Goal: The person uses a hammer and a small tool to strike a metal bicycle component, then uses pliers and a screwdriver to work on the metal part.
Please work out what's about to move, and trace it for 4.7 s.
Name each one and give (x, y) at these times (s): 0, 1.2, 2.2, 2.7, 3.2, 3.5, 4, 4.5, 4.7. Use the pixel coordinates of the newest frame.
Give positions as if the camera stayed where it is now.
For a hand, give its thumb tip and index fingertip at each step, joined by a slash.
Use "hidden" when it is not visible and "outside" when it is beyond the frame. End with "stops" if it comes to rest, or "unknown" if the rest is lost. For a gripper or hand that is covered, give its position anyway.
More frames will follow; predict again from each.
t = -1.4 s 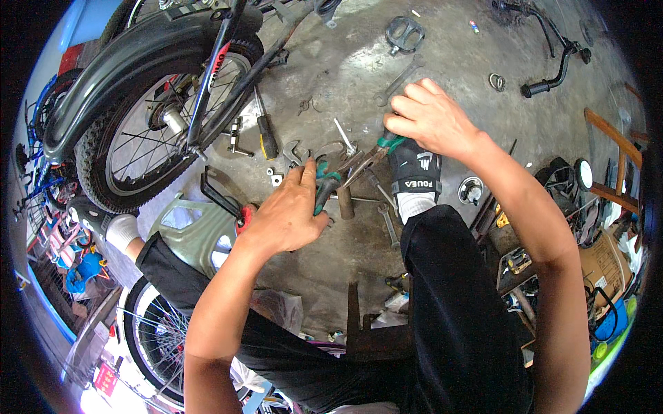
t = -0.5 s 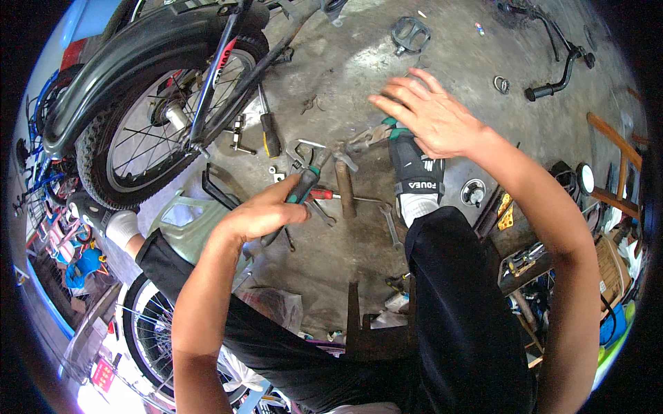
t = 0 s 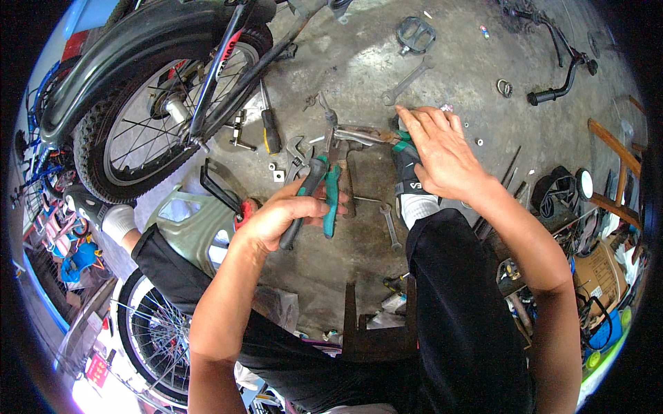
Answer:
green-handled combination pliers: (323, 174) (332, 177) (333, 174) (335, 171) (370, 95) (395, 105) (392, 112) (410, 125) (412, 124)
green-handled needle-nose pliers: (385, 138) (376, 137) (379, 129) (381, 128) (422, 78) (439, 102) (439, 102) (448, 125) (449, 122)
silver bicycle brake linkage with rods: (333, 126) (342, 136) (340, 124) (345, 128) (390, 69) (412, 92) (414, 93) (424, 112) (425, 110)
left hand: (323, 210)/(336, 182) (348, 205)/(326, 171) (360, 205)/(352, 181) (345, 200)/(329, 177) (371, 128)/(359, 124) (377, 126)/(370, 117) (379, 133)/(363, 113) (409, 137)/(385, 129) (416, 132)/(391, 126)
right hand: (424, 158)/(405, 107) (410, 149)/(401, 129) (412, 149)/(406, 123) (413, 143)/(408, 121) (446, 103)/(447, 85) (459, 126)/(461, 110) (458, 127)/(459, 112) (467, 153)/(469, 136) (467, 152)/(469, 134)

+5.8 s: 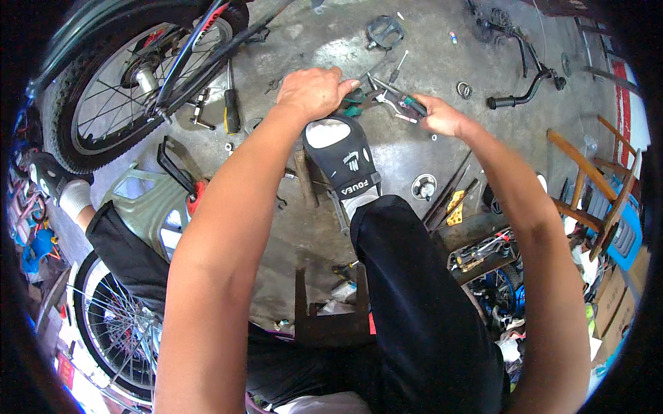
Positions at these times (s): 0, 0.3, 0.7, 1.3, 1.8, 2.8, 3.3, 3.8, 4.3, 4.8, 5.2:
green-handled combination pliers: (355, 99) (358, 103) (372, 108) (320, 79) stops
green-handled needle-nose pliers: (405, 99) (395, 129) (402, 133) (404, 131) (415, 106) (373, 106) (347, 101) (325, 133) (316, 141) (301, 125) (301, 125)
silver bicycle brake linkage with rods: (382, 97) (378, 102) (391, 109) (392, 101) (392, 101) (354, 92) (331, 97) (274, 103) (279, 113) (300, 117) (305, 121)
wooden-handled claw hammer: (305, 174) (305, 174) (305, 174) (296, 156) (259, 129) hidden hidden hidden hidden hidden hidden
left hand: (359, 83)/(331, 86) (347, 101)/(325, 105) (350, 99)/(326, 99) (299, 155)/(309, 161) (281, 148)/(271, 151) (307, 154)/(304, 150) (351, 110)/(361, 131) (281, 118)/(298, 134) (278, 133)/(292, 163) (308, 138)/(318, 147) (307, 144)/(305, 141)
right hand: (421, 124)/(407, 109) (395, 149)/(393, 145) (397, 160)/(405, 151) (418, 154)/(421, 137) (425, 137)/(421, 126) (351, 145)/(343, 125) (338, 136)/(326, 137) (331, 163)/(322, 123) (325, 132)/(313, 113) (321, 143)/(323, 119) (312, 170)/(318, 141)

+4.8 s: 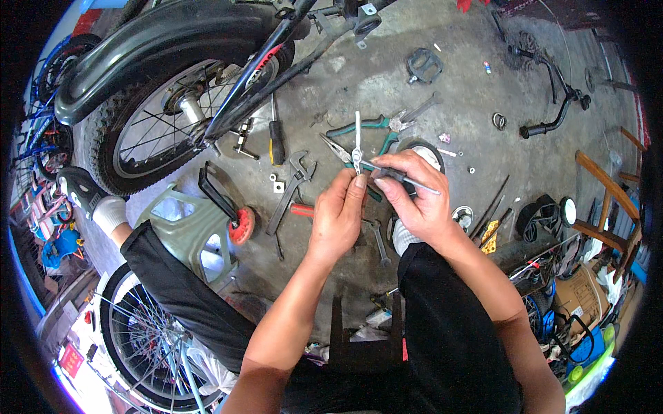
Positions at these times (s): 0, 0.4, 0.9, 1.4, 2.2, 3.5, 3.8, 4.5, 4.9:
silver bicycle brake linkage with rods: (357, 157) (362, 162) (356, 159) (366, 180) (368, 176) (373, 165) (375, 160) (401, 166) (401, 164)
left hand: (361, 175)/(370, 184) (359, 181)/(357, 178) (357, 184)/(352, 182) (356, 196)/(367, 211) (351, 189)/(359, 210) (372, 188)/(365, 193) (375, 187)/(368, 180) (403, 190)/(387, 189) (409, 190)/(391, 190)
right hand: (377, 184)/(380, 161) (367, 210)/(376, 184) (393, 167)/(392, 151) (376, 151)/(373, 164) (383, 154)/(370, 151) (374, 179)/(367, 177) (396, 169)/(386, 164) (411, 166)/(398, 167) (409, 166)/(394, 168)

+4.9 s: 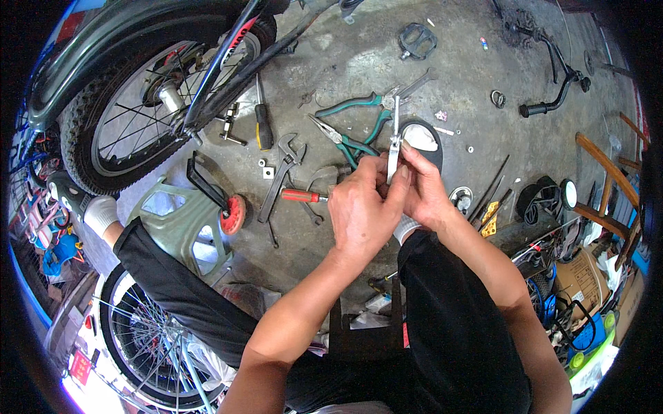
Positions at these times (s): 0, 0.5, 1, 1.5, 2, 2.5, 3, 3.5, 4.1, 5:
silver bicycle brake linkage with rods: (395, 143) (371, 135) (359, 132) (363, 130) stops
red-handled screwdriver: (314, 197) (314, 197) (314, 197) (315, 206) (276, 247) (326, 175) (335, 175) (321, 170) (325, 174) (335, 176)
left hand: (404, 170)/(385, 171) (373, 168)/(358, 167) (303, 222)/(292, 209) (301, 216)/(297, 203) (275, 257)/(265, 247) (327, 190)/(312, 179) (333, 183)/(325, 185) (320, 185)/(310, 170) (328, 182)/(316, 183) (343, 179)/(326, 185)
right hand: (404, 145)/(388, 147) (414, 136)/(403, 140) (373, 126)/(378, 119) (379, 114)/(386, 111) (378, 144)/(388, 138) (374, 141)/(382, 137) (374, 139)/(381, 133) (373, 139)/(381, 134) (372, 140)/(379, 138) (373, 140)/(383, 141)

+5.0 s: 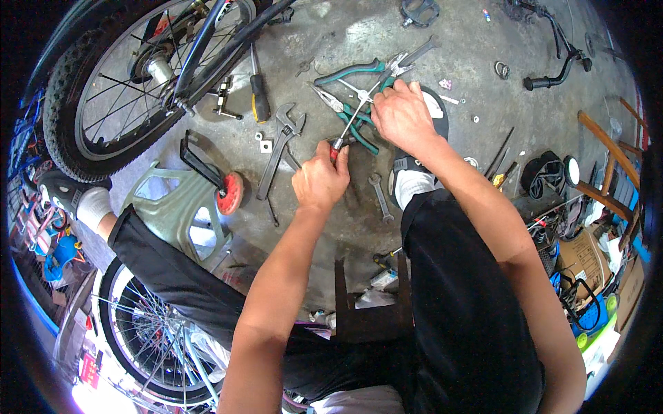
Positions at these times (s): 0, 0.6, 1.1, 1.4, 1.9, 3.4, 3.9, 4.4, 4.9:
red-handled screwdriver: (338, 145) (340, 145) (328, 132) (335, 127) (317, 129) (366, 140) (371, 145) (377, 145) (374, 129)
left hand: (346, 149)/(328, 157) (349, 149)/(327, 154) (335, 134)/(315, 149) (331, 129)/(328, 162) (325, 132)/(301, 142) (363, 139)/(357, 159) (366, 140)/(356, 156) (349, 134)/(363, 160) (354, 134)/(346, 158)

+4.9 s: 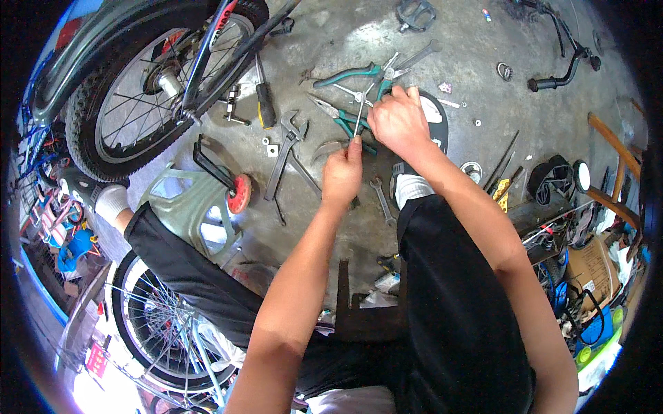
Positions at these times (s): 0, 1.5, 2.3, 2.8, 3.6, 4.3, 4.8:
green-handled needle-nose pliers: (340, 116) (342, 114) (336, 113) (336, 100) (334, 96) (355, 117) (324, 95)
red-handled screwdriver: (355, 138) (308, 196) stops
left hand: (356, 139)/(349, 162) (362, 118)/(333, 128) (331, 141)/(315, 133) (299, 126)/(295, 82) (302, 122)/(300, 77) (351, 151)/(327, 137) (331, 125)/(317, 121)

